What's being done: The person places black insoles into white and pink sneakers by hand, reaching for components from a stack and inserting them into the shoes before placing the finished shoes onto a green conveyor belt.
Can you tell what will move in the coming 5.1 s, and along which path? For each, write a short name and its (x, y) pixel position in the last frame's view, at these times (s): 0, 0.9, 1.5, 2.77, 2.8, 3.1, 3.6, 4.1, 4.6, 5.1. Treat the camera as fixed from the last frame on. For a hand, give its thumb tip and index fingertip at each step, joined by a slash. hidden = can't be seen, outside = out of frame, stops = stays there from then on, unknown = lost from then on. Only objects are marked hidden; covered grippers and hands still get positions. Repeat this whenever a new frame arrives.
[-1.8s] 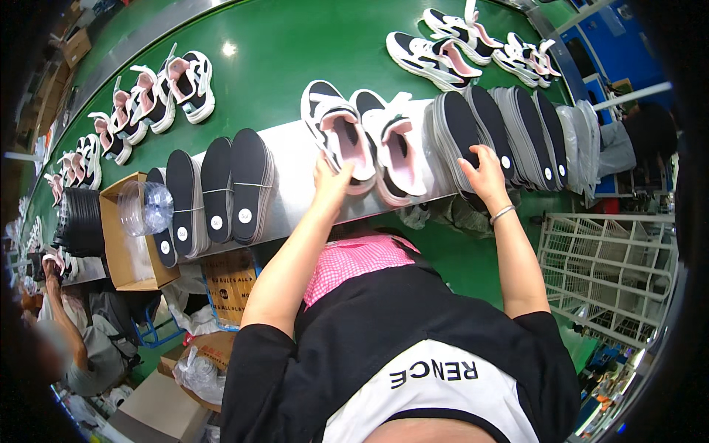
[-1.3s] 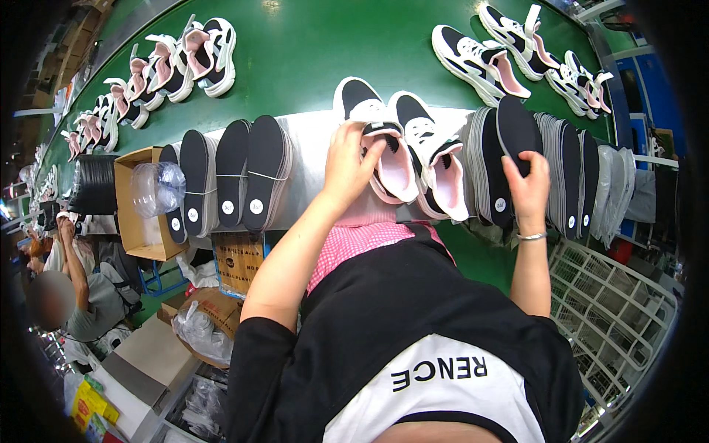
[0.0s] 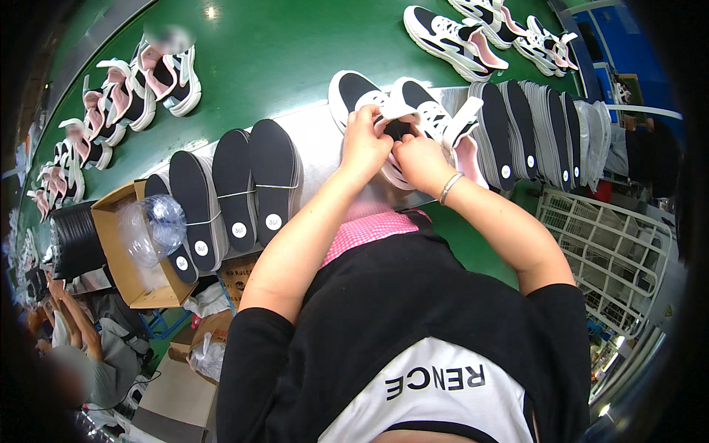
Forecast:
white, black and pink sneaker: (371, 124) (356, 111) (366, 119) (348, 105) stops
white, black and pink sneaker: (441, 131) (441, 131) (441, 131) (428, 118) (427, 118) (428, 119) (435, 122) (430, 122) (436, 117) (435, 117)
black insole: (397, 131) (382, 118) (389, 131) (367, 126) stops
black insole: (521, 127) (521, 127) (521, 127) (532, 103) (533, 97) (497, 170) (477, 147) (455, 128) stops
left hand: (382, 134)/(378, 110) (369, 123)/(365, 99) (380, 128)/(391, 108) (441, 107)/(434, 91) (439, 105)/(432, 89) (456, 99)/(441, 93) (450, 103)/(441, 100) (445, 99)/(437, 102) (455, 98)/(442, 98) (452, 98)/(441, 97)
right hand: (401, 159)/(402, 156) (379, 142)/(382, 140) (414, 179)/(408, 176) (524, 118)/(536, 118) (529, 115)/(539, 117) (489, 159)/(487, 167) (486, 184)/(498, 157) (456, 150)/(456, 148) (455, 146)/(452, 139) (472, 166)/(473, 162)

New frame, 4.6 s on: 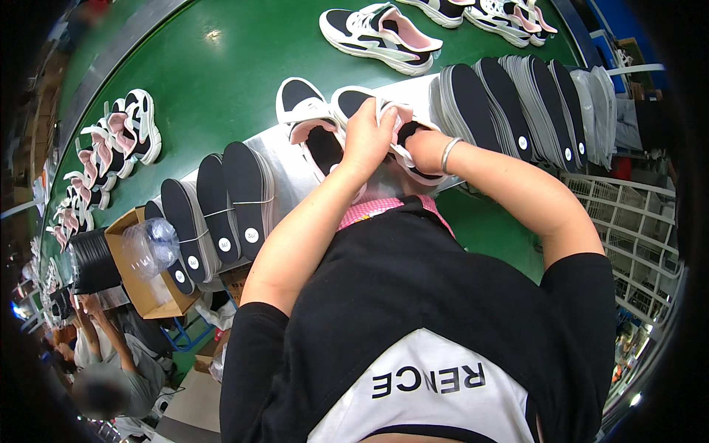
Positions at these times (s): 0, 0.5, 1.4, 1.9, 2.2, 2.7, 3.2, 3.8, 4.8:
white, black and pink sneaker: (311, 128) (311, 128) (311, 128) (311, 128) (311, 128) (311, 128) (325, 119) (208, 71) (192, 85)
white, black and pink sneaker: (388, 131) (388, 130) (398, 131) (396, 131) (397, 130) (405, 129) (375, 106) (254, 59) (235, 59)
white, black and pink sneaker: (380, 38) (380, 38) (380, 38) (380, 38) (380, 38) (380, 38) (380, 38) (356, 49) (375, 97)
white, black and pink sneaker: (438, 10) (438, 10) (438, 10) (438, 10) (438, 10) (438, 10) (438, 10) (438, 10) (408, 46)
black insole: (323, 148) (323, 148) (323, 148) (323, 148) (323, 148) (323, 148) (335, 133) hidden (190, 83)
black insole: (408, 134) (413, 136) (424, 141) (421, 142) (419, 138) (427, 145) (390, 124) (252, 62) (232, 56)
left hand: (394, 109)/(384, 111) (393, 109)/(385, 110) (402, 113)/(396, 108) (394, 130)/(390, 118) (398, 114)/(393, 114) (398, 128)/(383, 109) (382, 149)/(328, 113) (237, 68)/(201, 59) (392, 102)/(353, 80)
right hand: (408, 158)/(408, 150) (433, 175)/(438, 169) (447, 182)/(445, 170) (442, 163)/(436, 157) (423, 168)/(427, 165) (449, 180)/(444, 173) (393, 172)/(397, 163) (388, 52)/(397, 38) (408, 103)/(418, 98)

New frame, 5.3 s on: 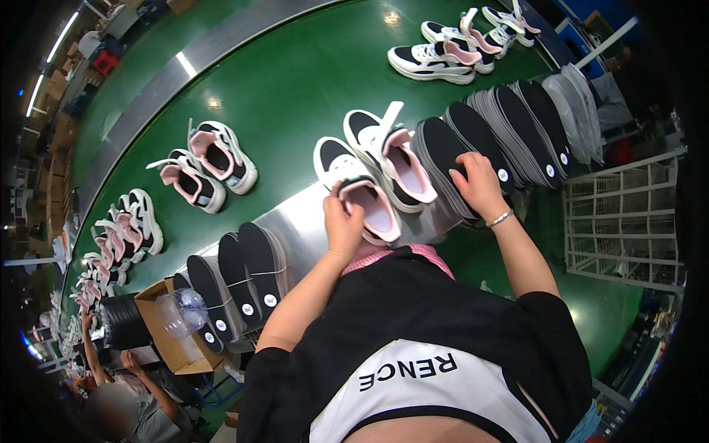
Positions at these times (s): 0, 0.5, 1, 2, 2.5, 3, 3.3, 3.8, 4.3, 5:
white, black and pink sneaker: (357, 190) (364, 184) (357, 192) (365, 194) (365, 192) (366, 193) (373, 197) (356, 194) (347, 172) (347, 172)
white, black and pink sneaker: (390, 158) (390, 158) (390, 158) (390, 158) (390, 158) (390, 158) (390, 158) (390, 158) (391, 158) (407, 159)
black insole: (446, 152) (460, 146) (370, 189) (379, 191) (380, 187) (383, 197) (388, 207) (364, 207) (357, 192) (357, 192)
small clear plastic film: hidden hidden hidden hidden hidden hidden hidden (365, 189) (371, 203) hidden
left hand: (355, 206)/(342, 185) (365, 171)/(361, 164) (353, 166)/(349, 174) (368, 200)/(348, 174) (367, 199)/(348, 172) (364, 196)/(351, 172) (356, 177)/(363, 177) (339, 165)/(344, 166) (371, 213)/(369, 198) (385, 180)/(370, 144)
right hand: (452, 175)/(459, 164) (466, 168)/(479, 156) (387, 206)/(390, 204) (387, 213)/(389, 214) (388, 209)/(390, 208) (413, 228)/(415, 227) (377, 182)/(374, 176) (371, 179)/(370, 179) (421, 193)/(415, 184) (472, 151)/(476, 138)

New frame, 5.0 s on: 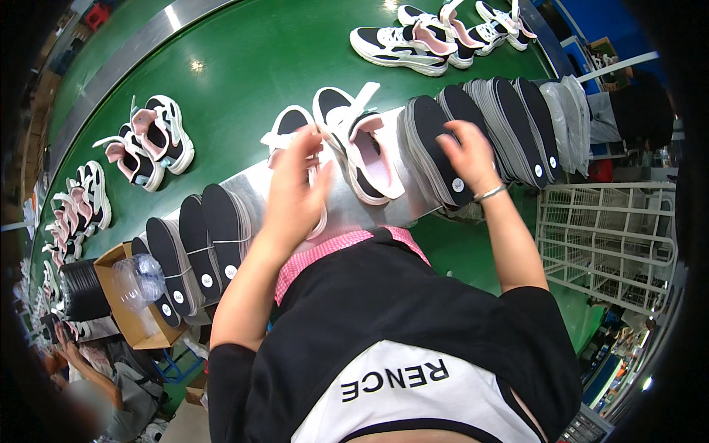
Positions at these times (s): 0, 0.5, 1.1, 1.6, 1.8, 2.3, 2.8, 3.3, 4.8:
white, black and pink sneaker: (358, 144) (366, 154) (384, 157) (392, 155) (402, 165) (380, 160) stops
black insole: (436, 144) (459, 155) (425, 165) (401, 147) (433, 183) (412, 181) (417, 184) (404, 171) (398, 180)
left hand: (329, 166)/(315, 124) (365, 123)/(362, 123) (356, 120)/(351, 112) (374, 122)/(363, 113) (380, 133)/(375, 131) (383, 135)/(373, 130) (385, 135)/(374, 132) (389, 136)/(379, 131) (369, 149)/(363, 140)
right hand: (443, 140)/(450, 126) (466, 139)/(458, 142) (423, 172)/(420, 175) (397, 189)/(402, 184) (440, 188)/(446, 186) (413, 187)/(420, 187) (434, 229)/(451, 209) (419, 199)/(421, 196) (416, 186)/(411, 172)

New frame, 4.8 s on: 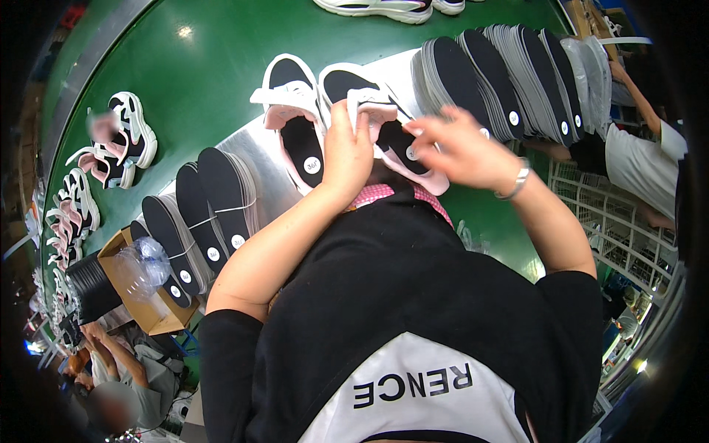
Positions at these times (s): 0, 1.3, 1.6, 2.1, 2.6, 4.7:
white, black and pink sneaker: (294, 122) (294, 122) (294, 122) (294, 122) (237, 73) (173, 83)
white, black and pink sneaker: (382, 125) (380, 128) (386, 123) (378, 117) (300, 72) (213, 55)
white, black and pink sneaker: (374, 8) (374, 8) (374, 8) (374, 8) (374, 8) (351, 95)
black insole: (401, 146) (402, 145) (404, 139) (400, 137) (283, 84) (207, 53)
black insole: (459, 83) (459, 83) (459, 83) (459, 83) (459, 83) (408, 108)
left hand: (364, 114)/(356, 103) (358, 117)/(353, 110) (370, 98)/(364, 91) (316, 127)/(309, 118) (266, 80)/(240, 70) (350, 85)/(357, 72)
right hand: (423, 154)/(415, 137) (479, 96)/(468, 86) (428, 148)/(425, 132) (429, 143)/(424, 127) (399, 72)/(397, 58) (445, 133)/(451, 130)

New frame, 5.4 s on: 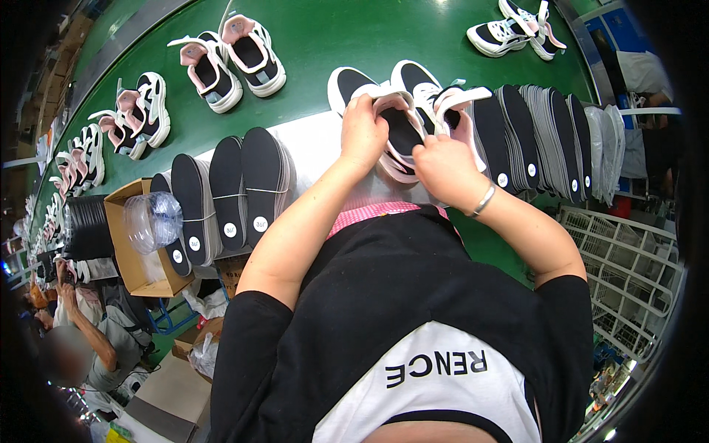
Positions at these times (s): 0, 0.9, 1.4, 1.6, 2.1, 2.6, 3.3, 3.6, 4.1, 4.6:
white, black and pink sneaker: (377, 122) (382, 122) (387, 124) (390, 128) (393, 125) (384, 131) (393, 131) (396, 129) (396, 112) (396, 112)
white, black and pink sneaker: (438, 111) (438, 111) (438, 111) (438, 111) (438, 111) (438, 111) (438, 111) (438, 111) (438, 111) (454, 116)
black insole: (402, 133) (401, 121) (405, 131) (405, 148) (409, 138) (393, 136) (405, 150) (409, 151) (407, 124) (407, 124)
small clear plastic film: hidden hidden hidden hidden hidden hidden (393, 109) (395, 109) (433, 138) (133, 211)
left hand: (370, 118)/(381, 105) (382, 121)/(385, 104) (386, 122)/(390, 108) (380, 135)/(390, 115) (400, 107)/(402, 111) (374, 96)/(381, 102) (389, 88)/(393, 108) (388, 85)/(393, 106) (431, 141)/(430, 127) (133, 214)/(121, 209)
right hand: (423, 167)/(426, 161) (403, 146)/(405, 147) (424, 171)/(421, 168) (429, 143)/(421, 134) (424, 178)/(418, 176) (433, 170)/(428, 152) (409, 117)/(400, 101) (406, 115)/(406, 112) (447, 142)/(445, 136) (472, 166)/(477, 152)

